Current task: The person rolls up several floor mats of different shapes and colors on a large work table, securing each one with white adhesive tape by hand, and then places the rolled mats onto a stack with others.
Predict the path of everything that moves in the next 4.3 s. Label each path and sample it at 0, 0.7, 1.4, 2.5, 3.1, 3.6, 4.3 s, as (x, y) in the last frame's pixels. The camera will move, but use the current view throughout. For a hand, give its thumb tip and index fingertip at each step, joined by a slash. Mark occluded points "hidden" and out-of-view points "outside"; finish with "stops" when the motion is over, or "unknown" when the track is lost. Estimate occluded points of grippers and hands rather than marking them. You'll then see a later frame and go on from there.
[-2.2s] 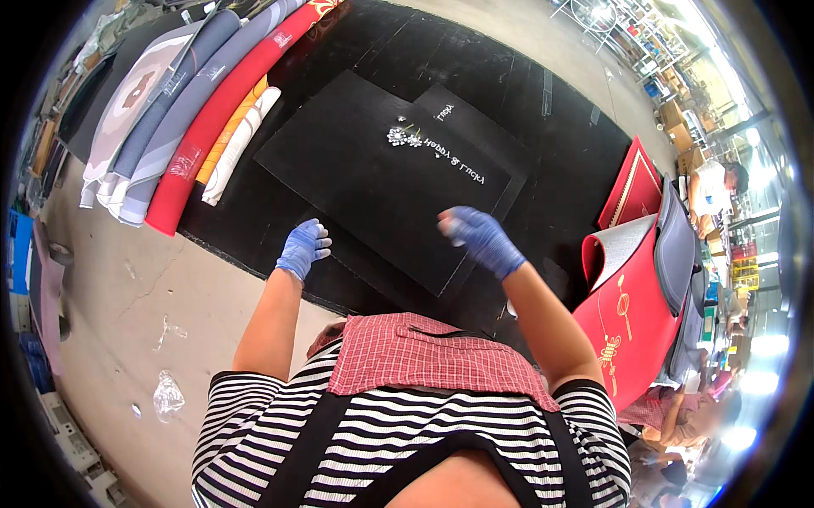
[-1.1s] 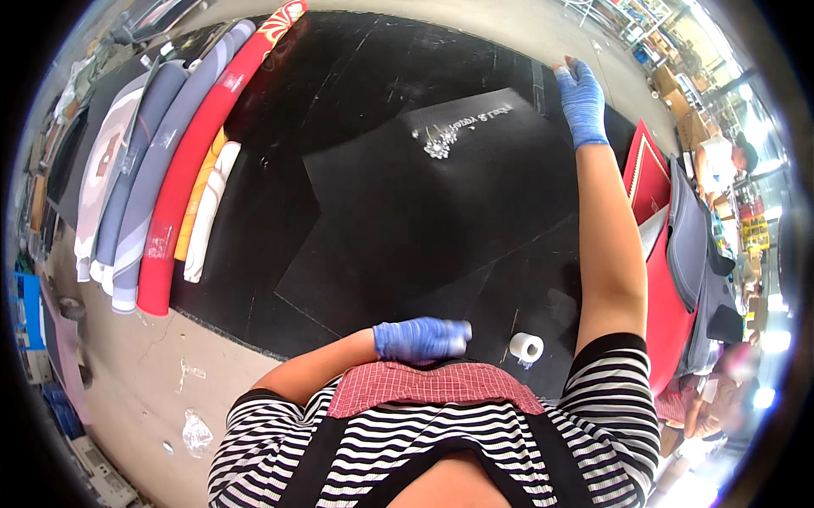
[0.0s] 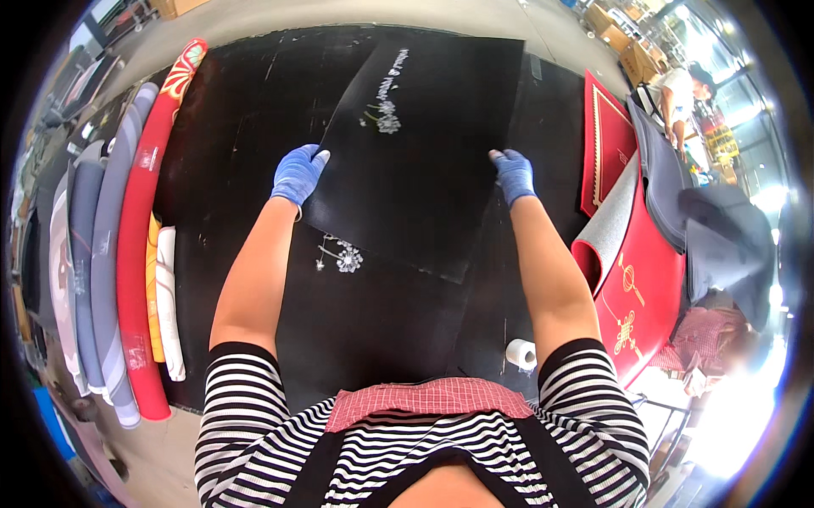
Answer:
black Happy & Lucky floor mat: (413, 152) (409, 161) (409, 153) (399, 168) stops
black Happy & Lucky floor mat: (375, 324) (375, 324) (375, 324) (392, 331) (381, 316) (393, 319) (399, 320)
left hand: (325, 158)/(317, 154) (319, 184)/(311, 170) (306, 200)/(296, 198) (387, 415)/(395, 387) (383, 373)/(382, 356) (386, 372)/(385, 343) (394, 361)/(374, 353)
right hand: (488, 156)/(495, 158) (482, 195)/(490, 196) (470, 233)/(482, 240) (431, 406)/(426, 381) (422, 362)/(423, 356) (426, 377)/(429, 352) (426, 370)/(439, 358)

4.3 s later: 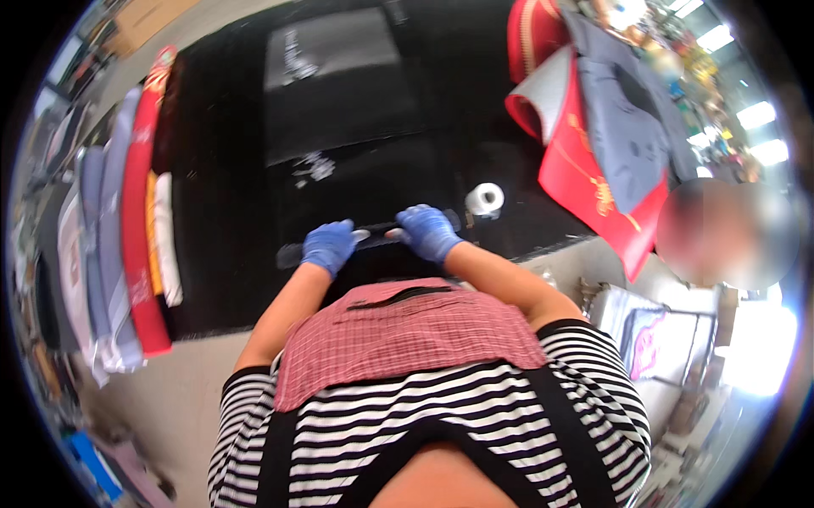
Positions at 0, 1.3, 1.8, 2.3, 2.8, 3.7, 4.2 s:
black Happy & Lucky floor mat: (366, 210) (358, 201) (356, 213) (358, 218) (356, 203) (353, 181) (346, 167)
left hand: (361, 236)/(343, 235) (326, 241)/(308, 244) (326, 238)/(312, 233) (338, 260)/(320, 237) (323, 200)/(314, 196) (336, 175)/(325, 166) (335, 168)/(328, 148)
right hand: (391, 234)/(403, 225) (387, 217)/(398, 186) (389, 216)/(402, 183) (393, 236)/(398, 216) (382, 182)/(392, 175) (366, 152)/(376, 149) (354, 154)/(355, 137)

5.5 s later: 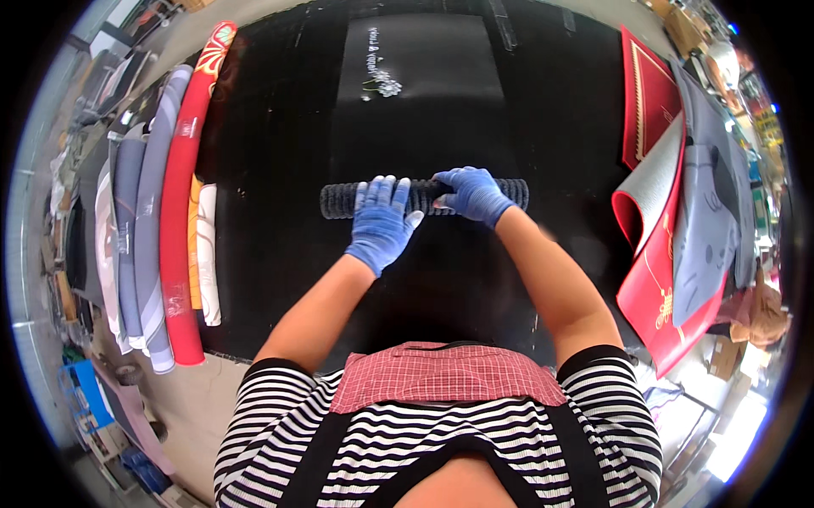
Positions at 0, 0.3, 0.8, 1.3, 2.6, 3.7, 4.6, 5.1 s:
black Happy & Lucky floor mat: (420, 99) (420, 99) (420, 99) (428, 142) (421, 155) stops
black Happy & Lucky floor mat: (424, 197) (418, 177) (423, 218) (427, 259) (428, 277) stops
left hand: (412, 208)/(403, 182) (401, 164)/(389, 161) (409, 197)/(397, 198) (345, 156)/(337, 163) (332, 192)/(330, 197) (337, 200)/(331, 204) (336, 213)/(326, 213) (339, 218)/(327, 217)
right hand: (438, 204)/(438, 182) (429, 202)/(429, 163) (439, 233)/(436, 200) (446, 276)/(443, 244) (441, 294)/(443, 263) (439, 295)/(439, 267) (446, 291)/(438, 274) (443, 293)/(438, 274)

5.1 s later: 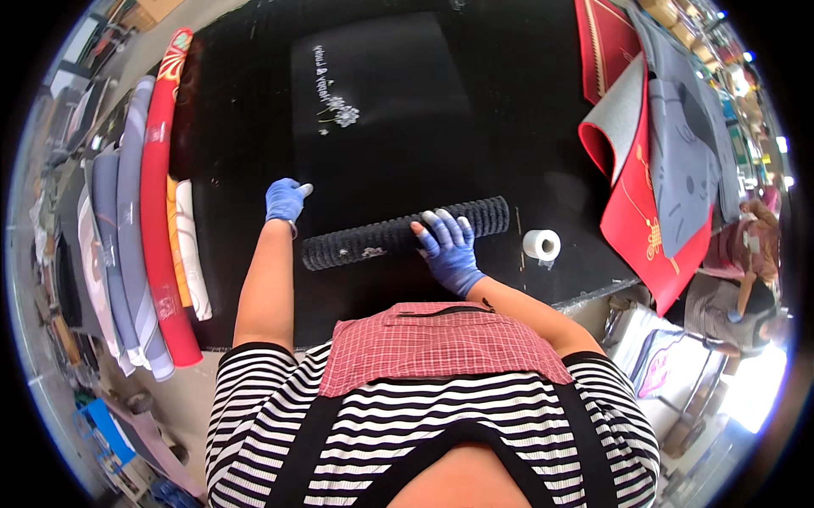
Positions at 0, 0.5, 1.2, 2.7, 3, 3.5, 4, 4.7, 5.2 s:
black Happy & Lucky floor mat: (385, 114) (385, 106) (379, 97) (398, 199) (398, 187) (388, 172) (412, 255) (420, 277) (418, 276)
black Happy & Lucky floor mat: (406, 234) (401, 214) (392, 165) hidden hidden hidden hidden hidden hidden
left hand: (312, 188)/(301, 190) (314, 173)/(307, 167) (388, 183)/(371, 140) (391, 296)/(384, 243) (379, 247)/(383, 200) (378, 203)/(368, 155) (401, 294)/(390, 247) (411, 305)/(397, 251) (413, 306)/(397, 248)
right hand: (423, 245)/(415, 224) (412, 227)/(412, 192) (407, 188)/(402, 144) (425, 278)/(410, 232) (416, 253)/(403, 200) (413, 196)/(398, 138) (443, 283)/(425, 232) (446, 272)/(442, 220) (540, 234)/(543, 237)

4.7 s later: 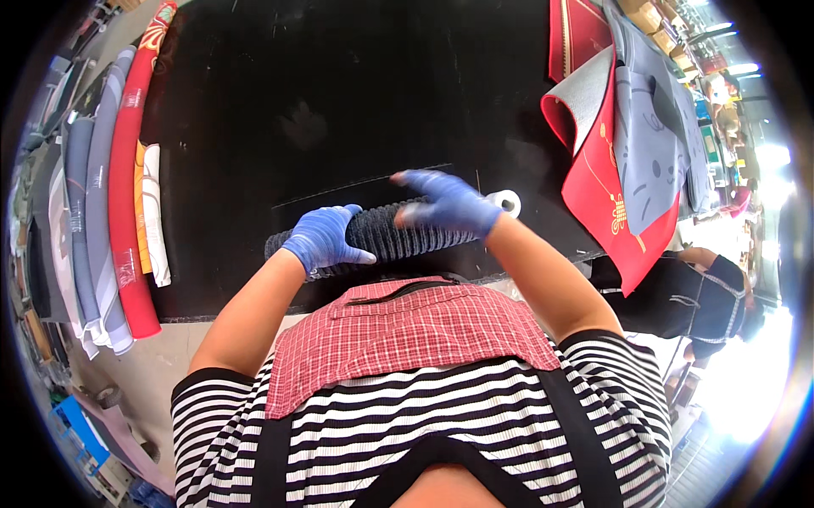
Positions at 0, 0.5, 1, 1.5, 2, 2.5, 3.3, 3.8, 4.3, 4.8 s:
white tape roll: (505, 203) (499, 203) (496, 208) (499, 210) (503, 213) (501, 211) (387, 195) (410, 210) (408, 227) (380, 192)
left hand: (369, 262)/(356, 210) (371, 263)/(355, 207) (369, 259)/(355, 208) (369, 261)/(355, 208) (371, 262)/(361, 209) (368, 260)/(360, 212) (374, 244)/(368, 203) (347, 189)/(344, 188) (361, 217)/(362, 215) (361, 193)/(362, 193)
right hand: (404, 223)/(400, 175) (501, 201)/(505, 205) (501, 194)/(498, 182) (464, 208)/(467, 204) (552, 331)/(553, 330) (514, 208)/(516, 198) (383, 193)/(383, 183) (399, 198)/(398, 175) (392, 223)/(397, 193) (385, 181)/(385, 166)

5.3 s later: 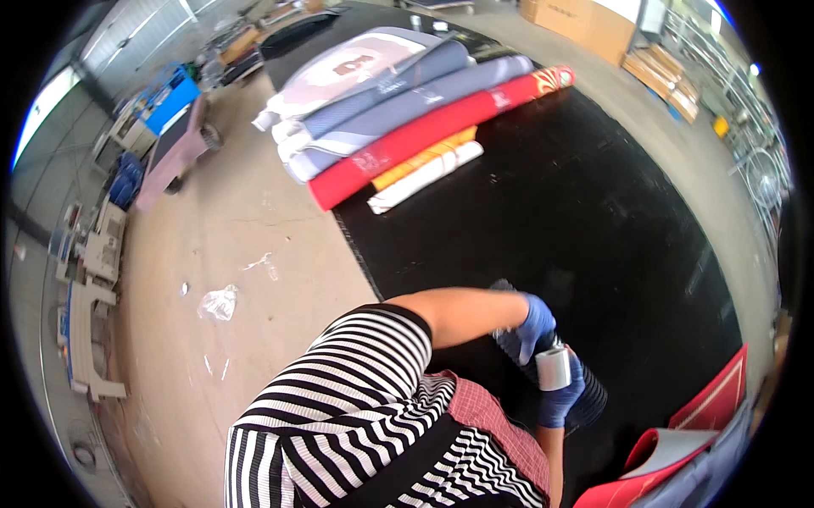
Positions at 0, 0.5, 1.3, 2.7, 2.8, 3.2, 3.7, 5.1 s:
black Happy & Lucky floor mat: (547, 362) (563, 326) (581, 290) (556, 334) (519, 374) (548, 332) (519, 370) (531, 332)
white tape roll: (552, 368) (576, 319) (585, 308) (553, 369) (533, 393) (574, 316) (534, 365) (519, 409)
left hand: (521, 358)/(537, 336) (539, 340)/(554, 307) (556, 294)/(578, 264) (535, 338)/(551, 315) (508, 361)/(521, 342) (529, 340)/(543, 313) (511, 360)/(517, 330) (512, 346)/(525, 308)
right hand: (554, 357)/(562, 346) (567, 318)/(577, 306) (572, 307)/(582, 293) (542, 370)/(547, 358) (527, 385)/(530, 375) (583, 313)/(577, 302) (541, 359)/(540, 348) (511, 407)/(520, 397)

